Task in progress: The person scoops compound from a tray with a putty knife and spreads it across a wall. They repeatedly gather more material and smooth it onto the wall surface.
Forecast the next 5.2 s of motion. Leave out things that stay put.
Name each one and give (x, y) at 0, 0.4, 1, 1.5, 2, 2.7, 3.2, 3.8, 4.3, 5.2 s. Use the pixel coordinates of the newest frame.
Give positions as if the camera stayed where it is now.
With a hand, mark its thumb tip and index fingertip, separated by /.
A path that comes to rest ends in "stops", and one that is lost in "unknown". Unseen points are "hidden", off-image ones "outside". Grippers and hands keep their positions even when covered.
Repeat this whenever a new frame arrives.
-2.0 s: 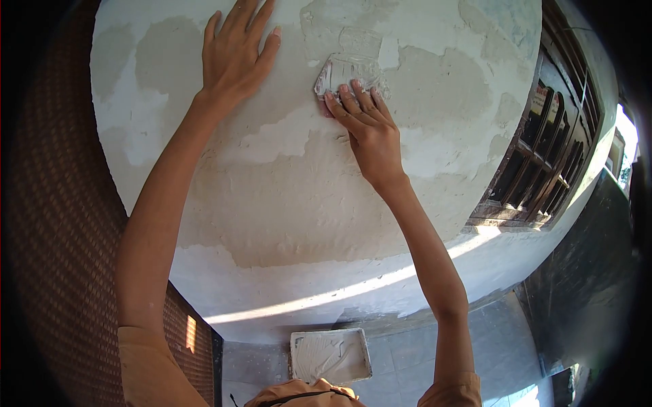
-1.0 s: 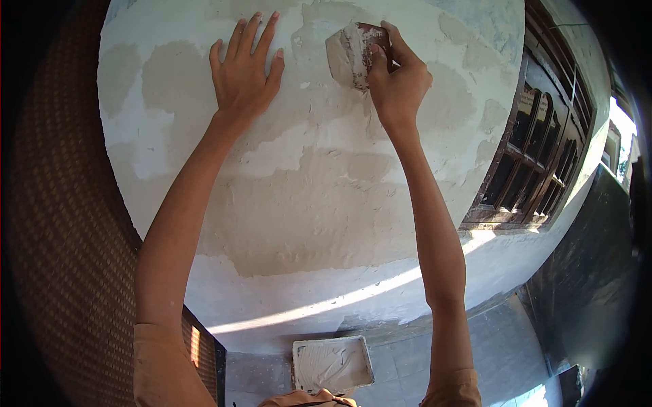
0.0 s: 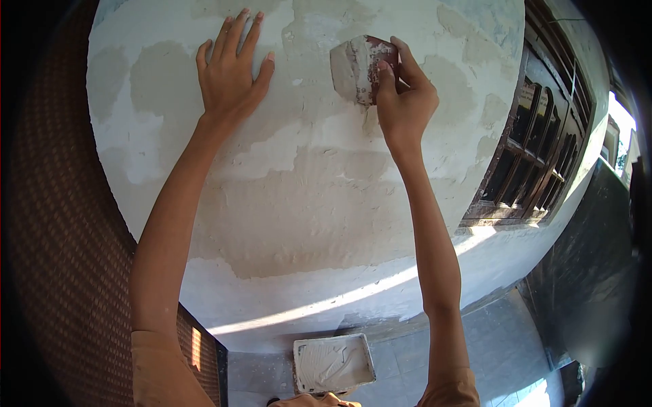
dark red putty knife coated with compound: (364, 69) (348, 53) (440, 67) (352, 61) (348, 56) (397, 21) (315, 38) (415, 79) (409, 67) (331, 331)
right hand: (386, 69)/(392, 44) (372, 49)/(378, 26) (458, 75)/(472, 64) (374, 61)/(388, 41) (376, 58)/(387, 41) (418, 29)/(436, 17) (340, 32)/(354, 8) (433, 88)/(447, 77) (422, 73)/(438, 64) (337, 329)/(337, 319)

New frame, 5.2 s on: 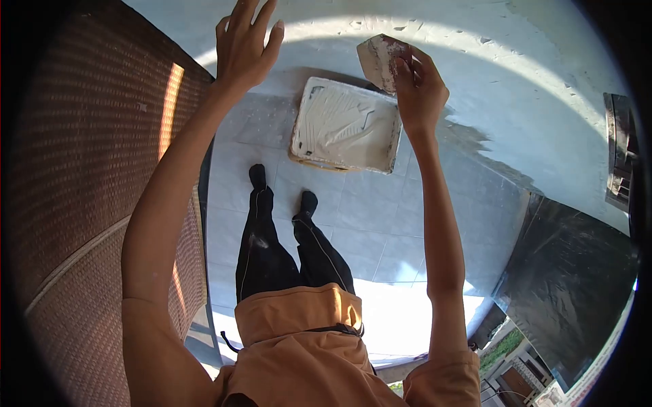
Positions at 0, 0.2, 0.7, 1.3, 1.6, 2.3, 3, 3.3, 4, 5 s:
dark red putty knife coated with compound: (386, 62) (355, 123) (326, 142) (318, 150) (329, 141) (412, 22) hidden hidden hidden hidden
left hand: (276, 30)/outside (283, 109)/(279, 88) (289, 148)/(283, 149) (294, 146)/(289, 151) (293, 145)/(285, 144) (297, 12)/outside unknown
right hand: (401, 63)/(407, 48) (361, 121)/(364, 109) (333, 141)/(330, 131) (324, 146)/(317, 139) (331, 131)/(330, 124) (438, 41)/(431, 24) unknown

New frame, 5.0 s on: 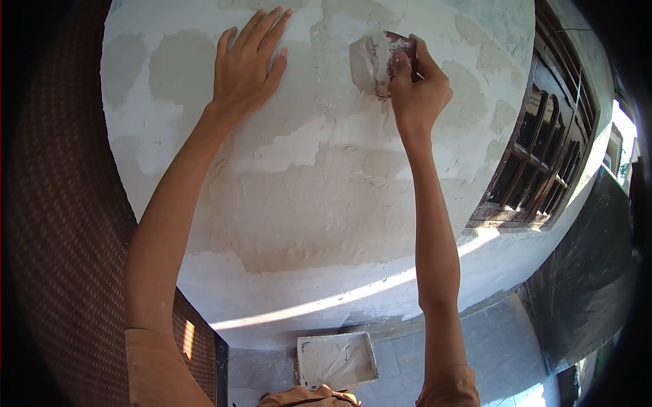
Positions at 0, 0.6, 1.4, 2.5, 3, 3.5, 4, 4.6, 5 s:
dark red putty knife coated with compound: (382, 64) (449, 75) (461, 110) (352, 69) (356, 61) (403, 86) (449, 95) (440, 95) (452, 117)
right hand: (404, 60)/(412, 43) (466, 78)/(476, 67) (477, 116)/(484, 106) (381, 69)/(391, 55) (387, 57)/(400, 44) (423, 85)/(434, 73) (466, 99)/(475, 93) (459, 99)/(468, 86) (468, 122)/(479, 114)

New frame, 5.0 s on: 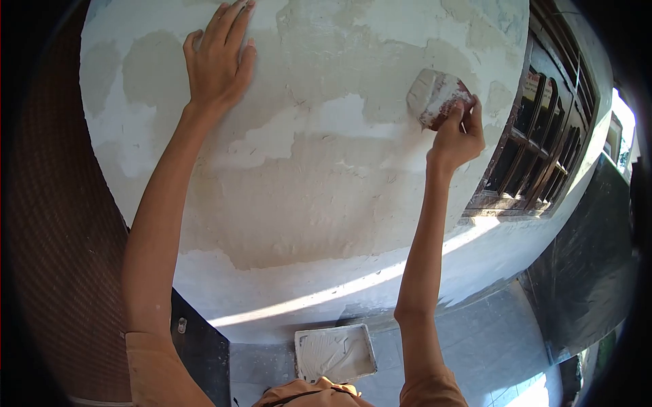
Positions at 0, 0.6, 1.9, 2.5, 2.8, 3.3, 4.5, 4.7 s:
dark red putty knife coated with compound: (440, 100) (446, 75) (409, 53) (455, 103) (341, 80) (343, 94) (450, 94) (391, 55)
right hand: (459, 105)/(470, 96) (466, 84)/(479, 77) (434, 55)/(442, 45) (465, 104)/(477, 97) (363, 77)/(377, 60) (364, 92)/(379, 77) (467, 106)/(477, 101) (416, 61)/(428, 47)

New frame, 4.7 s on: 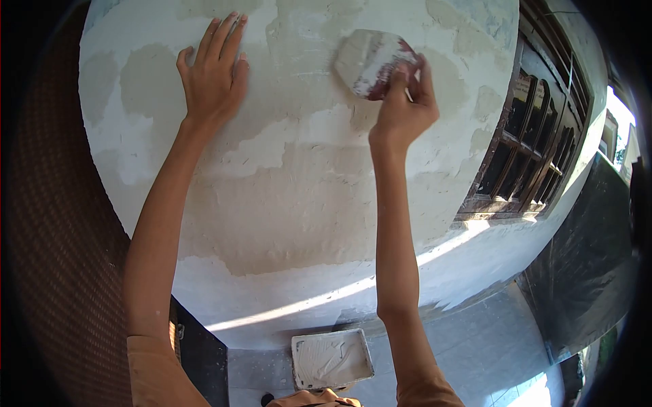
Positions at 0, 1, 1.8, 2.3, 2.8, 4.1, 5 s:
dark red putty knife coated with compound: (376, 65) (464, 126) (362, 103) (338, 109) (327, 67) (444, 124) (330, 355)
left hand: (237, 56)/(246, 19) (233, 63)/(235, 23) (231, 63)/(234, 25) (231, 62)/(235, 22) (231, 57)/(247, 18) (233, 65)/(236, 24) (275, 363)/(264, 350)
right hand: (401, 70)/(413, 56) (473, 135)/(484, 129) (385, 103)/(397, 90) (359, 107)/(369, 91) (350, 62)/(363, 47) (458, 131)/(469, 125) (332, 351)/(334, 347)

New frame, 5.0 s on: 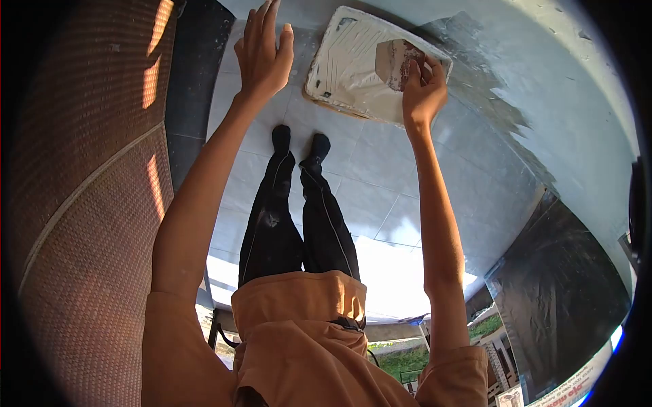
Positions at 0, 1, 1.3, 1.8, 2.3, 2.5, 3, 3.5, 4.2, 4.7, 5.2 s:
dark red putty knife coated with compound: (402, 64) (338, 93) (332, 93) (331, 87) (389, 60) (504, 4) hidden hidden hidden hidden hidden
left hand: (285, 30)/outside (316, 98)/(310, 89) (321, 101)/(311, 89) (325, 103)/(311, 90) (293, 52)/(280, 32) unknown
right hand: (412, 60)/(418, 56) (346, 90)/(341, 81) (341, 93)/(333, 85) (336, 82)/(330, 72) (404, 53)/(400, 43) (536, 32)/(526, 4) unknown

